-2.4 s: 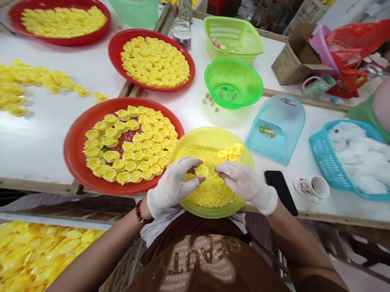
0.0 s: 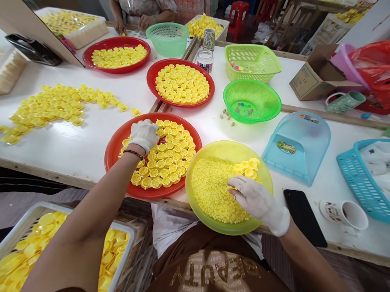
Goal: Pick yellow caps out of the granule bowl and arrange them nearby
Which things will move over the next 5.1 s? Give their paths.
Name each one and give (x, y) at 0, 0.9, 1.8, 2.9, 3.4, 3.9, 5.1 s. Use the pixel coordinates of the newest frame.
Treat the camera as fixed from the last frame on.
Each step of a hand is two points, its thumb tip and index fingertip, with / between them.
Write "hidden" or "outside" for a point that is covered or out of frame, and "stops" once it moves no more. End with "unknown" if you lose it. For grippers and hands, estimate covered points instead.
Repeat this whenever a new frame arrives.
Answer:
left hand: (159, 135)/(157, 133) (241, 169)/(237, 164) (215, 183)/(216, 175) (161, 138)/(160, 136) (159, 139)/(161, 139) (189, 141)/(187, 143) (229, 162)/(229, 158)
right hand: (233, 189)/(228, 190) (225, 200)/(222, 193) (238, 184)/(231, 185) (234, 188)/(228, 187) (235, 188)/(230, 186) (227, 187)/(225, 179) (237, 189)/(233, 192)

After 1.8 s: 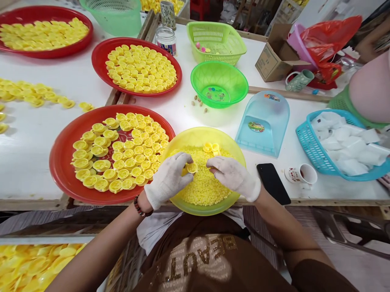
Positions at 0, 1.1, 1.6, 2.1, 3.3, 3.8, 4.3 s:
left hand: (190, 172)/(191, 164) (123, 135)/(122, 132) (121, 136)/(124, 136) (155, 133)/(155, 136) (204, 150)/(204, 146) (196, 169)/(197, 162) (197, 172)/(196, 166)
right hand: (212, 169)/(207, 171) (209, 173)/(205, 173) (211, 173)/(206, 172) (204, 174)/(202, 167) (214, 174)/(210, 177) (212, 164)/(204, 163) (205, 169)/(197, 167)

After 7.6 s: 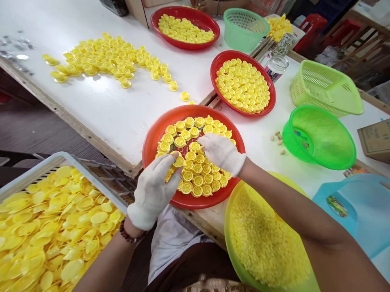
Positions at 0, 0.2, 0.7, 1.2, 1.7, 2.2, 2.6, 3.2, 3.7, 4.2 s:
small yellow cap: (179, 161) (184, 148) hidden hidden hidden hidden hidden hidden hidden hidden
left hand: (181, 168)/(182, 157) (184, 152)/(183, 143) (196, 131)/(197, 126) (195, 125)/(194, 125) (188, 138)/(181, 135) (178, 131)/(175, 136) (178, 143)/(174, 146) (279, 202)/(274, 202) (293, 221)/(301, 211) (258, 223)/(263, 220)
right hand: (207, 145)/(202, 147) (203, 134)/(201, 138) (211, 126)/(212, 130) (222, 125)/(223, 129) (203, 130)/(203, 133) (192, 130)/(191, 132) (197, 129)/(197, 133) (315, 211)/(307, 209) (302, 216)/(296, 209) (268, 243)/(265, 229)

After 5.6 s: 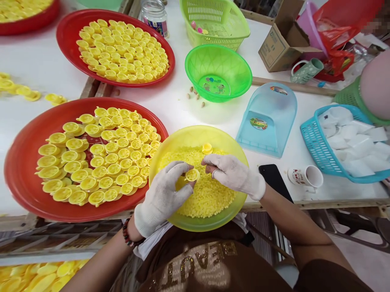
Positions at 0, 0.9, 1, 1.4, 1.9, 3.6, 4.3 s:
small yellow cap: (193, 174) (78, 138) (81, 140) (85, 142) hidden hidden hidden
small yellow cap: (207, 148) (207, 148) (207, 148) (207, 148) (207, 148) (197, 172) hidden
left hand: (190, 180)/(191, 170) (85, 138)/(77, 131) (89, 139)/(82, 134) (90, 143)/(85, 141) (87, 132)/(80, 140) (197, 177)/(195, 169) (183, 194)/(178, 169)

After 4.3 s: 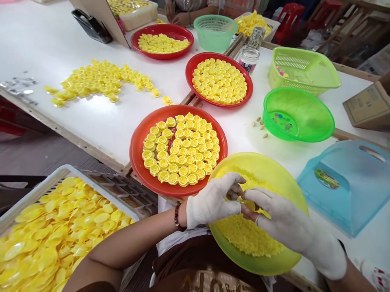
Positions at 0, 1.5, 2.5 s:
left hand: (245, 210)/(245, 185) (167, 134)/(168, 135) (166, 144)/(166, 143)
right hand: (248, 211)/(238, 205) (177, 124)/(171, 119) (171, 133)/(169, 129)

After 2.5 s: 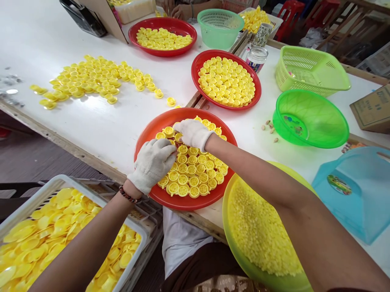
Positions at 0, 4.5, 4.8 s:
translucent blue plastic scoop: (355, 188) (31, 250) (31, 246)
left hand: (176, 152)/(176, 151) outside outside
right hand: (180, 139)/(177, 134) (2, 274)/(34, 260) outside/(23, 255)

